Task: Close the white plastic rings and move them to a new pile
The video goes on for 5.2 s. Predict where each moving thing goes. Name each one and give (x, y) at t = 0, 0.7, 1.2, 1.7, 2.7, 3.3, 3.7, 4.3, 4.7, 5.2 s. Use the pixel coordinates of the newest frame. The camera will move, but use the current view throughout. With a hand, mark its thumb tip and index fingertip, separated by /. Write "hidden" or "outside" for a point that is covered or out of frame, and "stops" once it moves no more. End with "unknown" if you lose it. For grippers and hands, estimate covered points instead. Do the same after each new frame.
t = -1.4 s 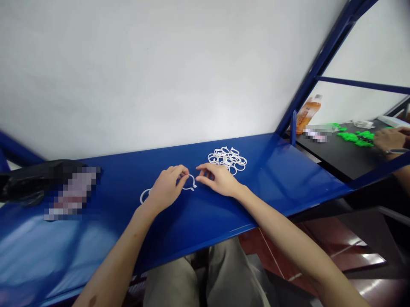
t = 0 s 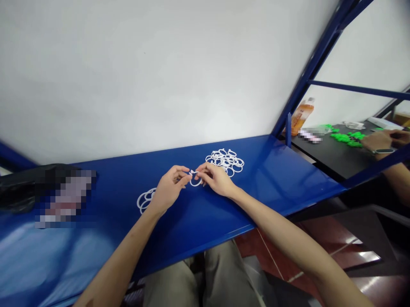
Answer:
white plastic ring: (195, 178) (206, 179) (234, 164) hidden hidden hidden hidden hidden hidden hidden
white plastic ring: hidden hidden (163, 198) (167, 191) (195, 187) (199, 177) (220, 162) (217, 165) hidden hidden
white plastic ring: hidden hidden hidden hidden (189, 191) (191, 186) (189, 176) (187, 181) (186, 174) (197, 181)
white plastic ring: (144, 202) (144, 202) (144, 202) (158, 203) (176, 203) (181, 201) stops
left hand: (191, 175)/(190, 172) (188, 180)/(191, 178) (161, 188)/(165, 183) (171, 184)/(172, 187) (193, 180)/(192, 183) (197, 187)/(192, 186) (191, 182)/(187, 185) (190, 184)/(188, 189) (189, 179)/(188, 182) (193, 176)/(192, 173)
right hand: (198, 174)/(197, 174) (209, 173)/(204, 176) (235, 165)/(232, 166) (212, 167)/(211, 167) (196, 180)/(195, 183) (201, 173)/(201, 175) (219, 158)/(219, 161) (215, 165)/(214, 164) (208, 167)/(207, 168) (198, 176)/(197, 179)

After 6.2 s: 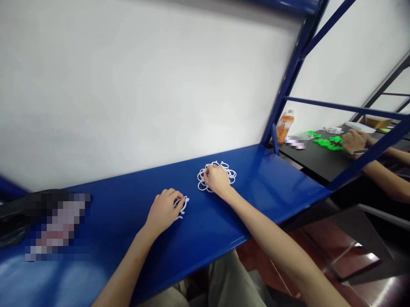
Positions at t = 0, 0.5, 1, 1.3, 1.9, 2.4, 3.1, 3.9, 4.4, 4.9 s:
white plastic ring: (182, 203) (182, 195) (188, 202) (186, 199) (202, 182) (191, 196) (212, 173) hidden hidden hidden
white plastic ring: (176, 213) (179, 207) (185, 209) (188, 211) (199, 190) (187, 191) (183, 196) (183, 196) (188, 194) (191, 202)
left hand: (184, 199)/(183, 203) (179, 192)/(177, 197) (181, 195)/(182, 197) (181, 191)/(180, 192) (196, 206)/(190, 212) (193, 199)/(186, 200) (187, 201)/(186, 198) (186, 198)/(185, 187) (184, 191)/(184, 187) (183, 197)/(185, 200)
right hand: (206, 172)/(207, 173) (184, 192)/(185, 191) (187, 196)/(185, 200) (186, 194)/(185, 196) (201, 177)/(201, 179) (190, 187)/(194, 189) (212, 169)/(210, 170) (206, 170)/(205, 172) (186, 190)/(185, 190) (188, 198)/(188, 200)

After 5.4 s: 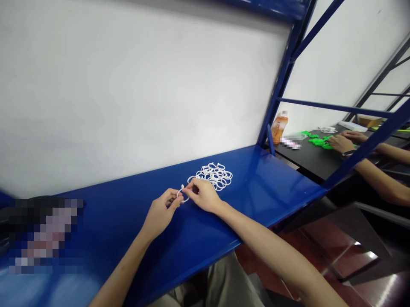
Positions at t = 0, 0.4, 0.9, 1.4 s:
white plastic ring: (183, 195) (178, 200) (208, 173) hidden
right hand: (183, 190)/(186, 192) (182, 197)/(179, 197) (206, 168)/(207, 169) (186, 194)/(187, 195)

